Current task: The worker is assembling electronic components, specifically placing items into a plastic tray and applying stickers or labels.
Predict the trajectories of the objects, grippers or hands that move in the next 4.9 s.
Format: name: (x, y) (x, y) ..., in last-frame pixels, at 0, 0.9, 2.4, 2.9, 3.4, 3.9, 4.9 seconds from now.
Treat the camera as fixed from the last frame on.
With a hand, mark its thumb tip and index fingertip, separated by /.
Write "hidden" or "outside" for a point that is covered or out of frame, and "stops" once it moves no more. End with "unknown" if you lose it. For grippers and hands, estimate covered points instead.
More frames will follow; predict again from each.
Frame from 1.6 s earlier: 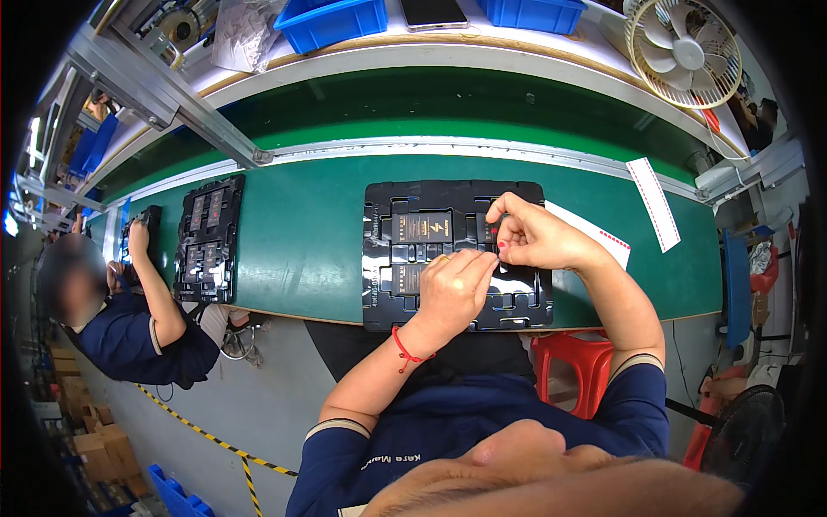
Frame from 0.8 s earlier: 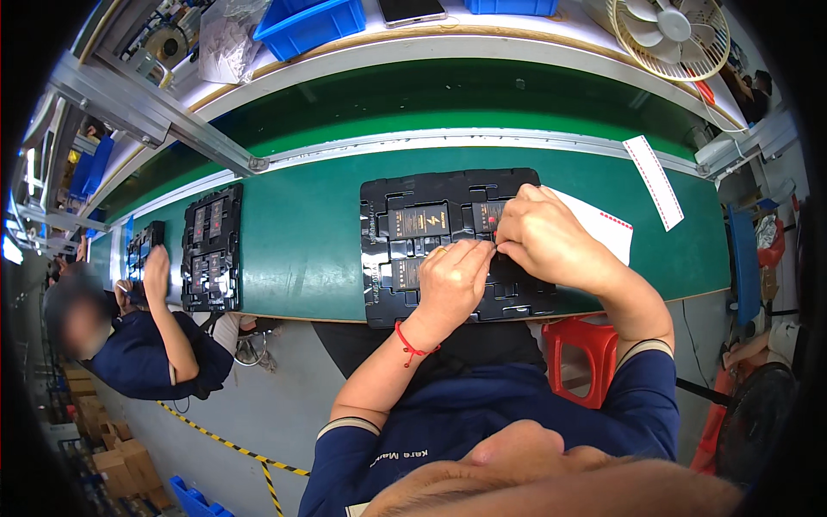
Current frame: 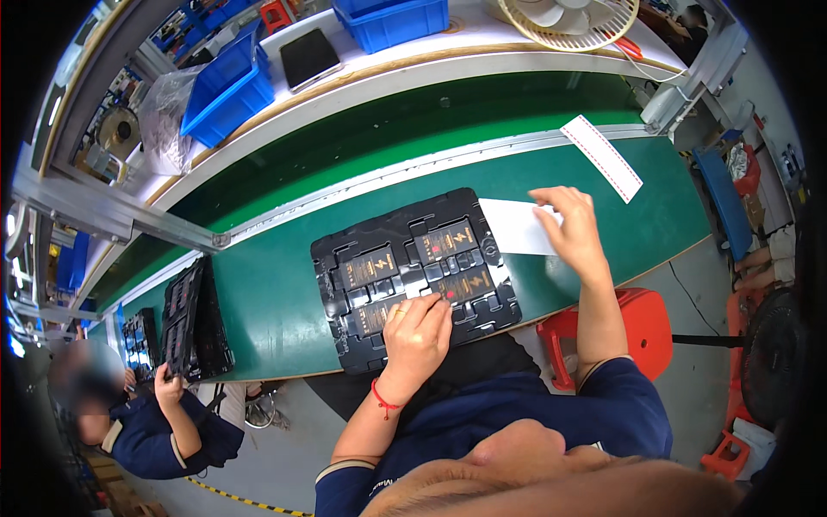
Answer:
white sheet of red stickers: (521, 227) (538, 228) (534, 231) (534, 231) (534, 231) (534, 231) (542, 225)
small red sticker: hidden hidden (359, 238) (359, 239) (348, 246) (353, 256) (363, 274)
left hand: (447, 310)/(444, 302) (356, 291)/(357, 263) (357, 258)/(352, 255) (356, 259)/(352, 255) (355, 259)/(352, 256) (351, 278)/(348, 274) (356, 292)/(352, 290)
right hand: (532, 218)/(529, 200) (570, 220)/(570, 218) (363, 245)/(353, 229) (365, 247)/(354, 232) (359, 249)/(361, 245) (375, 268)/(367, 252) (575, 217)/(578, 220)

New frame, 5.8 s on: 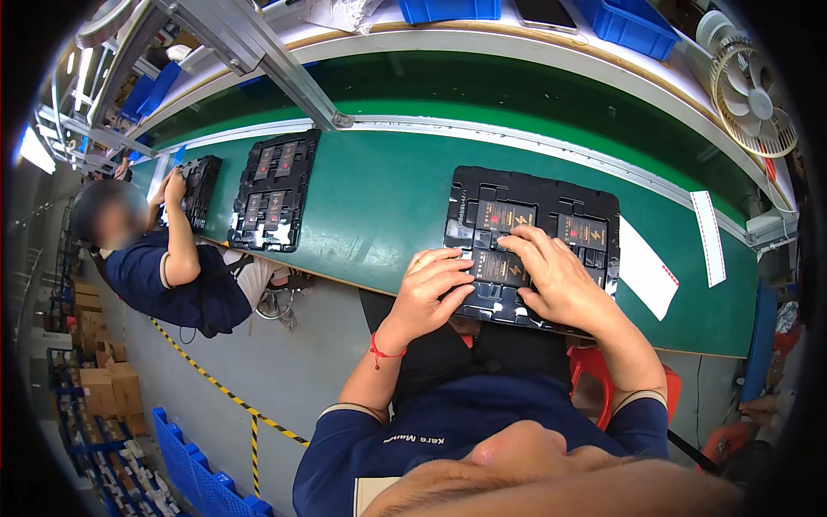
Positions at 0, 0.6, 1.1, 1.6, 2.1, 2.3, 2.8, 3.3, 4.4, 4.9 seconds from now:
black plastic battery tray: (532, 248) (532, 248) (532, 248) (532, 248) (532, 248) (532, 248) (532, 248) (532, 248) (517, 225) (519, 229)
black phone battery: (572, 282) (572, 282) (572, 282) (572, 282) (572, 282) (572, 282) (572, 282) hidden (564, 256) (575, 259)
black phone battery: (507, 217) (507, 217) (507, 217) (507, 217) (507, 217) (507, 217) (507, 217) (507, 217) (504, 202) (512, 201)
black phone battery: (499, 268) (510, 253) (511, 252) (509, 251) (510, 254) (510, 254) (514, 254) (487, 259) (496, 242) (506, 240)
small red sticker: (494, 221) (494, 221) (494, 221) (494, 221) (494, 221) (494, 221) (494, 221) (494, 221) (492, 198) (499, 193)
small red sticker: hidden (523, 231) (502, 231) (498, 231) (500, 233) (498, 233) hidden hidden hidden (494, 240)
left hand: (469, 287)/(468, 278) (485, 261)/(484, 254) (485, 254)/(484, 248) (485, 251)/(485, 244) (484, 252)/(486, 245) (482, 252)/(485, 244) (482, 253)/(485, 245) (476, 248)/(479, 241) (460, 235)/(442, 209) (477, 243)/(470, 210)
right hand: (529, 287)/(507, 240) (524, 238)/(525, 196) (499, 231)/(501, 224) (494, 245)/(490, 222) (494, 247)/(492, 222) (493, 247)/(492, 221) (502, 231)/(503, 206) (497, 248)/(501, 244) (601, 230)/(607, 215) (617, 234)/(616, 226)

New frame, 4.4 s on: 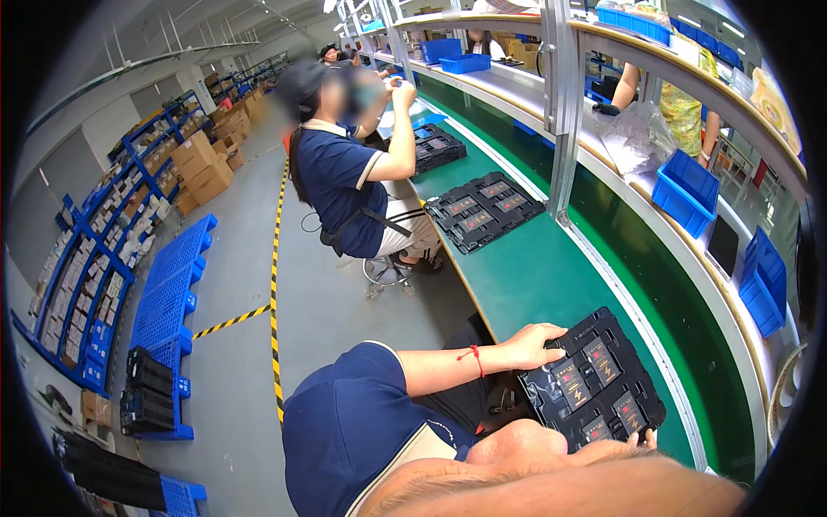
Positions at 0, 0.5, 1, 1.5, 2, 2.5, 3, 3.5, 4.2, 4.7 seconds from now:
black plastic battery tray: (594, 384) (594, 386) (516, 244) (470, 205) (486, 213) (496, 221) (490, 217) stops
black phone battery: (598, 433) (605, 439) (555, 250) (464, 212) hidden hidden hidden (479, 226) stops
black phone battery: (602, 362) (609, 363) (492, 217) (480, 182) hidden hidden hidden (500, 195) stops
black phone battery: (571, 384) (579, 388) (489, 245) (445, 197) hidden hidden hidden (464, 211) stops
small red sticker: (596, 355) (604, 355) (481, 216) hidden hidden hidden hidden hidden hidden hidden
small red sticker: hidden (574, 378) (478, 244) hidden hidden hidden hidden hidden hidden hidden
left hand: (561, 355)/(566, 331) (571, 364)/(582, 344) (460, 241)/(463, 228) (448, 219)/(426, 218) (449, 226)/(438, 229) (509, 237)/(502, 228) (375, 404)/(379, 416) (439, 448)/(453, 453) (601, 382)/(622, 356) (599, 385)/(622, 361)
right hand: (634, 439)/(647, 433) (640, 451)/(644, 447) (639, 449)/(636, 459) (634, 451)/(631, 460) (626, 450)/(623, 459) (619, 437)/(620, 444) (619, 438)/(620, 443) (626, 446)/(622, 451) (618, 449)/(615, 454) (615, 452)/(613, 456)

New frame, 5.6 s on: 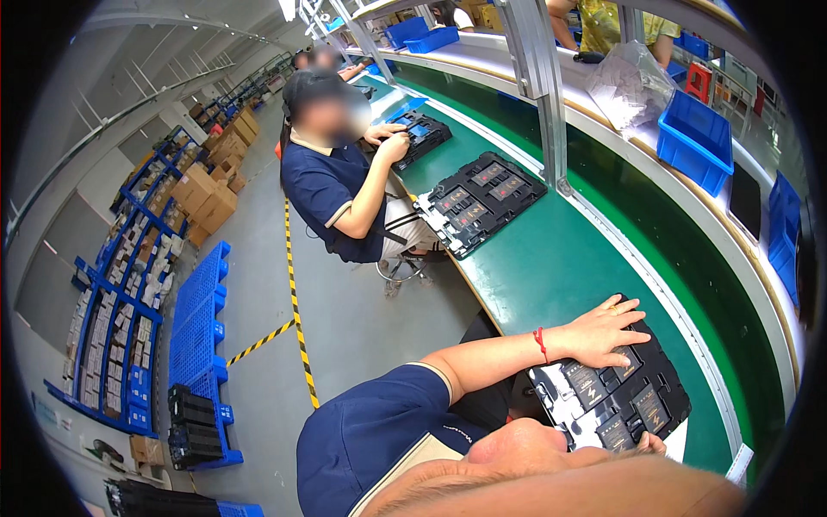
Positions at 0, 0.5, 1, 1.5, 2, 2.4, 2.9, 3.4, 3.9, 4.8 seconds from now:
black plastic battery tray: (610, 381) (610, 381) (610, 381) (609, 384) (612, 401) (606, 396) stops
black phone battery: (624, 362) (624, 362) (624, 362) (624, 362) (624, 362) (624, 362) (624, 362) (624, 362) (620, 354) (633, 344)
white sheet of red stickers: (676, 442) (676, 442) (676, 442) (676, 442) (676, 442) (676, 442) (670, 475) stops
right hand: (647, 437)/(644, 440) (649, 435)/(649, 437) (649, 435)/(647, 437) (648, 438)/(645, 441) (643, 437)/(644, 442) (631, 427)/(633, 434) (673, 495)/(676, 497) (664, 497)/(666, 497) (662, 500)/(666, 501) (645, 325)/(653, 311)

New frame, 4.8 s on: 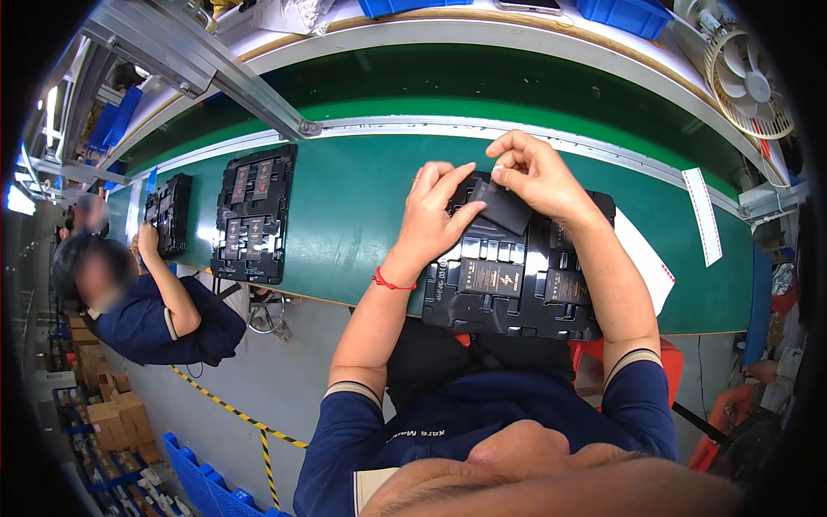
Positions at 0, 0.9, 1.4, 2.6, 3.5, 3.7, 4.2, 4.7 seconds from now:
black phone battery: (500, 207) (494, 227) (490, 235) (492, 234) (494, 223) (482, 218) (486, 227) (486, 227)
small red sticker: (498, 168) (503, 186) (480, 213) hidden hidden hidden (481, 232) (481, 232)
left hand: (482, 206)/(475, 168) (471, 230)/(467, 218) (467, 235)/(464, 227) (473, 234)/(472, 227) (478, 218)/(477, 210) (464, 217)/(466, 207) (464, 232)/(471, 216) (463, 235)/(472, 217)
right hand: (494, 175)/(491, 156) (499, 192)/(493, 151) (477, 221)/(469, 190) (487, 220)/(486, 203) (489, 212)/(490, 207) (475, 218)/(477, 208) (555, 237)/(564, 198) (560, 270)/(572, 249)

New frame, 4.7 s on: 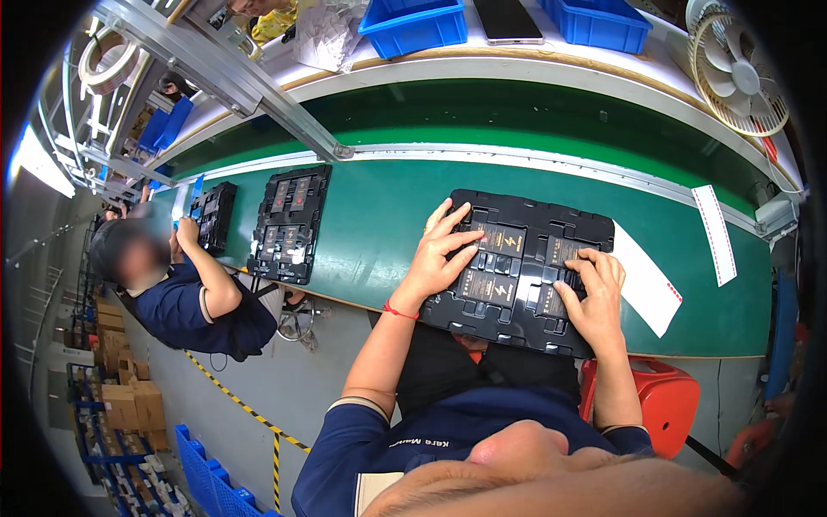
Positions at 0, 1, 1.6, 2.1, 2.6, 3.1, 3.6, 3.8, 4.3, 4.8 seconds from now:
white sheet of red stickers: (646, 280) (629, 277) (640, 276) (640, 276) (640, 276) (640, 276) (640, 276) (640, 276) (640, 276) (632, 279)
small red sticker: hidden hidden hidden hidden (491, 260) (486, 263) (481, 272) (479, 276) (473, 287) hidden
left hand: (472, 250)/(480, 233) (450, 293)/(458, 283) (450, 289)/(463, 281) (469, 307)/(470, 301) (472, 278)/(472, 274) (474, 278)/(474, 274) (473, 278)/(473, 275) (472, 278)/(472, 274) (461, 297)/(463, 293) (471, 297)/(472, 286)
right hand: (562, 284)/(573, 264) (666, 290)/(668, 286) (574, 295)/(569, 286) (521, 303)/(491, 261) (489, 259)/(483, 218) (483, 272)/(475, 232) (484, 264)/(484, 243) (482, 282)/(486, 275) (511, 291)/(518, 264) (667, 299)/(670, 289)

